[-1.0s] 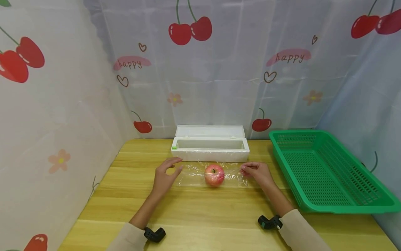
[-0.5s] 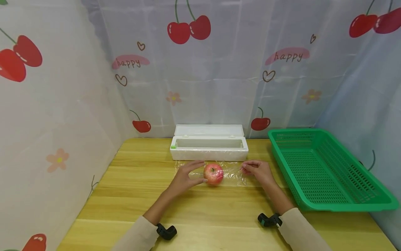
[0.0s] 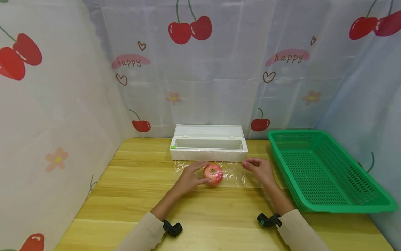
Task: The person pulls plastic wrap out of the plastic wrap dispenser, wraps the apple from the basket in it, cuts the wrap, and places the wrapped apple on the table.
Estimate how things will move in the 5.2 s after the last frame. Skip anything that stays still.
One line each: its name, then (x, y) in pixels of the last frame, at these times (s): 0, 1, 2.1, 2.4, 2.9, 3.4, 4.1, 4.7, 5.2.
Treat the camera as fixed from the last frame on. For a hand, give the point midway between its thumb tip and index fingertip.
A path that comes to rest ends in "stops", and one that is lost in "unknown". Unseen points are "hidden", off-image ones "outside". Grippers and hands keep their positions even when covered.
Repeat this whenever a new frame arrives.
clear plastic wrap sheet: (210, 174) (210, 172) (210, 170) (209, 169) (209, 166) stops
left hand: (212, 173) (212, 169) (211, 166) (210, 165) (209, 162) (209, 161) (209, 160) (210, 160) (207, 154)
right hand: (245, 162) (225, 172) (219, 176) (218, 175) (216, 173) stops

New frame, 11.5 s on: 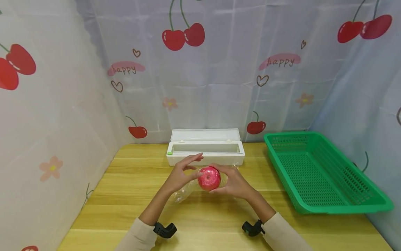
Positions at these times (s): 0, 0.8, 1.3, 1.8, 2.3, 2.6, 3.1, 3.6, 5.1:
left hand: (205, 163) (210, 179) (212, 181) (212, 182) (211, 182) (212, 182) (212, 181) (209, 178) (208, 175)

